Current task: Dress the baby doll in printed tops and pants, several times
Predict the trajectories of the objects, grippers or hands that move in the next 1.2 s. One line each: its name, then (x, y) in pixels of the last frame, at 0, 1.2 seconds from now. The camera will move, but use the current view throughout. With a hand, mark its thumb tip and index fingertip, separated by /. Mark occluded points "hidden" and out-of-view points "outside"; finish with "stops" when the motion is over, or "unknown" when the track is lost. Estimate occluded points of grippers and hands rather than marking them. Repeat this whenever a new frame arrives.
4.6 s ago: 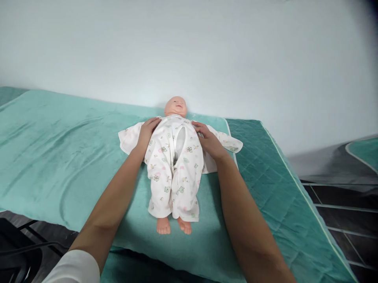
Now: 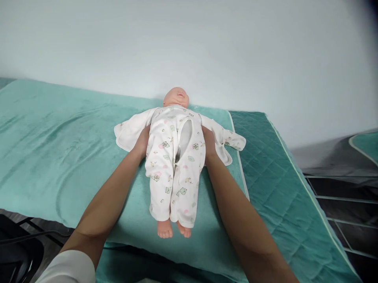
left hand: (157, 125)/(162, 129) (145, 122)/(144, 127)
right hand: (192, 130)/(192, 135) (194, 123)/(193, 122)

